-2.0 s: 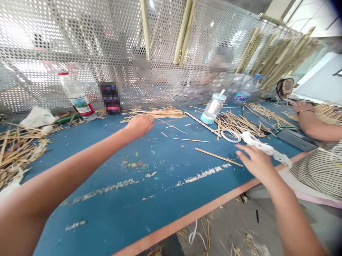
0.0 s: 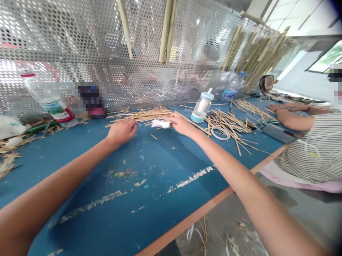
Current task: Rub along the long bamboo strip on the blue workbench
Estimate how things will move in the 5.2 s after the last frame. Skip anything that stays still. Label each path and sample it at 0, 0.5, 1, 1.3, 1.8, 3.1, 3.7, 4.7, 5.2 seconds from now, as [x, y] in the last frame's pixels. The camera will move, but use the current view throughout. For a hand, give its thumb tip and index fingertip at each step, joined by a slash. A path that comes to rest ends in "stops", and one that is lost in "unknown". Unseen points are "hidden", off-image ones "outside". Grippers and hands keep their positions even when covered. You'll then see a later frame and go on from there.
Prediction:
crumpled white tissue: [161, 124] [193, 169] [192, 130] [167, 122] [261, 195] [210, 202] [205, 237] outside outside
left hand: [135, 126]/[135, 127] [126, 126]/[128, 127] [128, 126]/[129, 128] [127, 125]/[129, 127] [129, 126]/[130, 129] [94, 106]/[87, 101] [100, 158]/[109, 150] unknown
right hand: [172, 124]/[165, 124] [197, 159]/[202, 167] [211, 125]/[207, 128] [179, 122]/[177, 124] [275, 182]/[274, 193] [237, 194]/[231, 204] [221, 221]/[216, 230] outside [52, 191]/[48, 196]

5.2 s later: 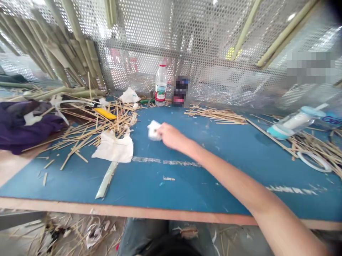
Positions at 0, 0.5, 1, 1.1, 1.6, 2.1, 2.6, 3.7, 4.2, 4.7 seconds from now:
crumpled white tissue: [154, 130] [162, 114] [156, 142] [181, 133] [190, 137] [190, 136] [190, 136] [197, 149] stops
white tissue sheet: [114, 148] [114, 148] [121, 147] [121, 148] [121, 148] [114, 144] [125, 146] [185, 137] stops
right hand: [164, 138]/[159, 141] [166, 116]/[161, 118] [166, 140]/[161, 144] [187, 135]/[184, 136] [198, 139]/[194, 142] [199, 139]/[193, 141] [199, 139]/[194, 141] [198, 141]/[192, 134] stops

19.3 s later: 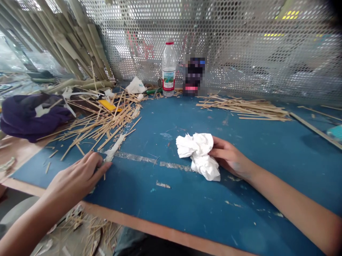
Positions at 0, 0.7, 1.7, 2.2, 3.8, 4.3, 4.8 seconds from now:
left hand: [102, 166]/[104, 168] [102, 161]/[103, 153] [102, 159]/[108, 154] [95, 161]/[97, 161] unknown
right hand: [205, 151]/[195, 140] [205, 152]/[197, 142] [205, 153]/[196, 141] [205, 154]/[196, 142] [204, 155]/[194, 143] [202, 154]/[193, 144] [203, 154]/[199, 146]

